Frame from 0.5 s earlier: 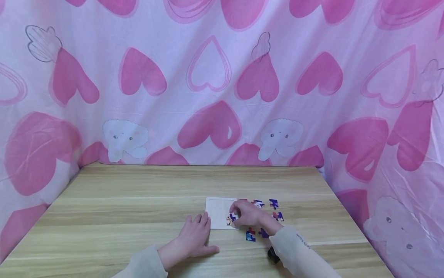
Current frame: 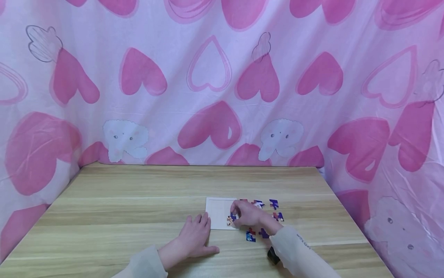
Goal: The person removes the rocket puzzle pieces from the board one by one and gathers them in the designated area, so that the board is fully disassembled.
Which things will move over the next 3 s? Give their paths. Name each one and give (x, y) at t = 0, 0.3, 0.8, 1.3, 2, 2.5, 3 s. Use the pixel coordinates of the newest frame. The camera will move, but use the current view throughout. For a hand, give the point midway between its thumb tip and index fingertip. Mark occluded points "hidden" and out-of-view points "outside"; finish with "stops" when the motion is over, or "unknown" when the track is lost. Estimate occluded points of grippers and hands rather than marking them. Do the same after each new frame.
purple and orange jigsaw piece: (231, 220) (232, 220) (238, 219) (252, 220) (273, 227) (284, 230) (284, 230)
right hand: (232, 221) (233, 219) (241, 217) (255, 218) (278, 223) (287, 227) (288, 228)

